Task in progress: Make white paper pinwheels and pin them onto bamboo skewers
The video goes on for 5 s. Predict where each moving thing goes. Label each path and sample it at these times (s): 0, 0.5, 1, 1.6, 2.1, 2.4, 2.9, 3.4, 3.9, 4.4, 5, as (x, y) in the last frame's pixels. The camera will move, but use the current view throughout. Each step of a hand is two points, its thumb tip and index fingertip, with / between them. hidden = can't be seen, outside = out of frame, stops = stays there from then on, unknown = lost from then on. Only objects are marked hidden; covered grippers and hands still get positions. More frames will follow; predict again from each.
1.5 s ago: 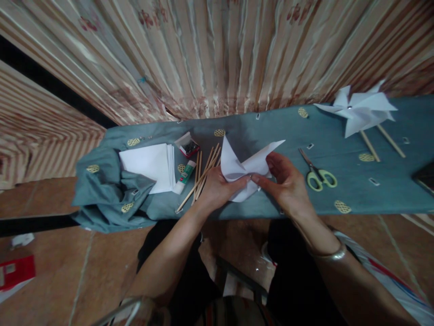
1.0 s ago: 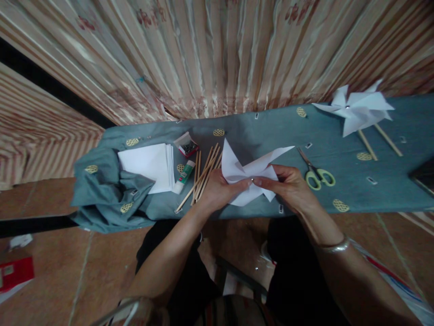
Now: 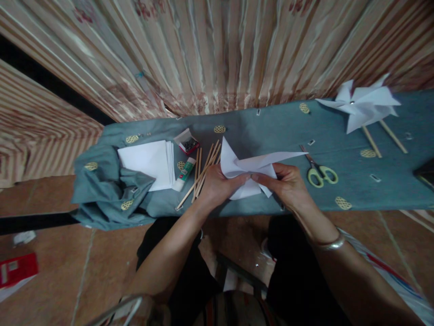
white paper pinwheel: (248, 170) (248, 171) (247, 172) (247, 171) (247, 171) (245, 172) (248, 172) (258, 176) (250, 197) (263, 201) (274, 196)
bamboo skewer: hidden hidden hidden hidden hidden hidden hidden hidden hidden (234, 181) (239, 193)
right hand: (251, 177)/(251, 174) (250, 177)/(251, 174) (249, 178)/(251, 179) (249, 175)/(252, 174) (248, 176)/(254, 177) (246, 178)/(249, 175) (250, 175)/(255, 175) (263, 179)/(266, 177) (255, 197)/(251, 195) (279, 198)/(265, 192) (293, 192)/(278, 184)

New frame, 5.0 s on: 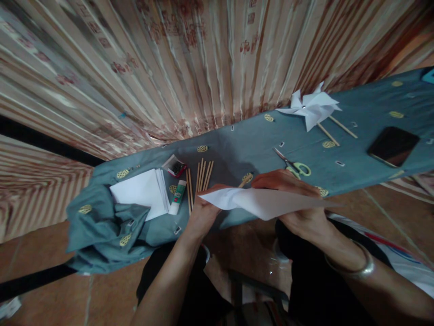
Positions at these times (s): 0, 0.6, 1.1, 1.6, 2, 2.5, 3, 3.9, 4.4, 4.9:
white paper pinwheel: (252, 201) (252, 202) (251, 201) (249, 198) (246, 189) (243, 196) (239, 213) (242, 210) stops
bamboo skewer: (227, 205) (228, 205) hidden hidden hidden hidden (238, 264) (252, 252) stops
left hand: (232, 196)/(235, 195) (230, 197)/(235, 196) (234, 199)/(237, 199) (236, 197)/(236, 201) (235, 197)/(238, 200) (237, 212)/(240, 209) (246, 236)/(242, 233) (253, 231)/(250, 226) stops
right hand: (266, 195)/(252, 191) (265, 196)/(252, 192) (265, 195)/(253, 192) (260, 191)/(253, 191) (249, 188)/(249, 184) (246, 198)/(246, 193) (242, 213)/(244, 210) (244, 206)/(246, 206) stops

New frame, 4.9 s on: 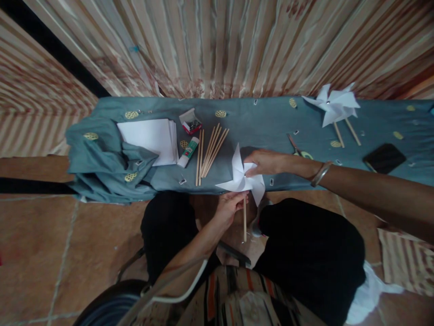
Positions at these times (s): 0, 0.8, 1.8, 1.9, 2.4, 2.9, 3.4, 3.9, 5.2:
white paper pinwheel: (243, 177) (243, 177) (242, 178) (242, 177) (241, 177) (241, 177) (241, 177) (240, 176) (261, 99)
bamboo skewer: (245, 211) (245, 210) (244, 209) (244, 209) (246, 208) (245, 209) (247, 209) (246, 209) (265, 146)
left hand: (251, 193)/(248, 193) (250, 192)/(249, 194) (250, 193)/(251, 201) (250, 192)/(251, 200) (251, 192)/(252, 200) (251, 192)/(253, 199) (252, 192)/(253, 199) (252, 193)/(253, 198) (274, 123)/(270, 131)
right hand: (247, 176)/(251, 176) (246, 175)/(250, 172) (244, 176)/(248, 174) (244, 176)/(248, 174) (244, 176)/(250, 174) (243, 176)/(249, 173) (242, 176)/(248, 174) (240, 176)/(247, 174) (284, 140)/(274, 151)

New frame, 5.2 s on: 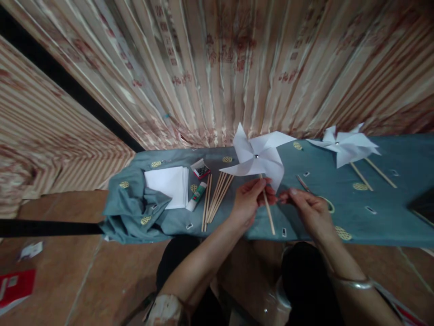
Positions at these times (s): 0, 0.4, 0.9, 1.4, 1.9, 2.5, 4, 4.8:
white paper pinwheel: (257, 157) (245, 161) (246, 157) (253, 155) (260, 157) (265, 160) (265, 164) (261, 160)
bamboo skewer: (266, 198) (252, 196) (249, 192) (256, 189) (258, 190) (262, 193) (261, 197) (259, 193)
left hand: (270, 178)/(270, 182) (256, 181)/(258, 185) (253, 180)/(253, 182) (260, 191)/(255, 187) (264, 194)/(258, 190) (267, 198)/(262, 193) (267, 201)/(262, 197) (265, 197)/(259, 193)
right hand: (287, 191)/(280, 199) (252, 214)/(251, 216) (246, 207)/(248, 213) (253, 203)/(254, 209) (276, 184)/(274, 181) (270, 186)/(273, 185) (288, 178)/(293, 172) (274, 185)/(276, 179)

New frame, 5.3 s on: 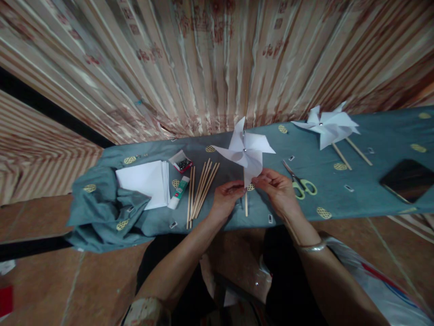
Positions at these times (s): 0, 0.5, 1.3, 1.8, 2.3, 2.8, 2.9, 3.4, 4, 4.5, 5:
white paper pinwheel: (245, 149) (244, 150) (248, 152) (245, 150) (244, 149) (246, 151) (247, 150) (247, 151) (247, 150) (253, 155) (249, 152)
right hand: (252, 180)/(253, 173) (272, 167)/(272, 171) (273, 167)/(277, 160) (262, 174)/(266, 166) (256, 177)/(258, 170) (252, 179)/(253, 181) (252, 178)/(253, 182) (249, 180)/(251, 186) (267, 173)/(265, 177) (282, 167)/(282, 160) (274, 171)/(277, 164)

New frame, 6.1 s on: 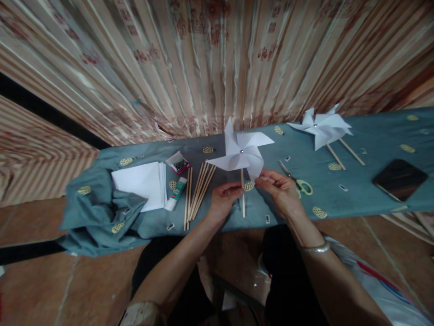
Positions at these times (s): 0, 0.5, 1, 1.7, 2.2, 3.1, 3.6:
white paper pinwheel: (241, 151) (244, 152) (237, 148) (233, 146) (286, 120) (321, 108) (316, 120)
bamboo skewer: (243, 186) (245, 190) (242, 186) (242, 185) (288, 162) (330, 145) (327, 149)
right hand: (254, 181)/(256, 173) (247, 185)/(247, 179) (247, 192)/(246, 190) (241, 203)/(243, 200) (287, 175)/(286, 176) (330, 153)/(332, 153) (327, 157)/(330, 158)

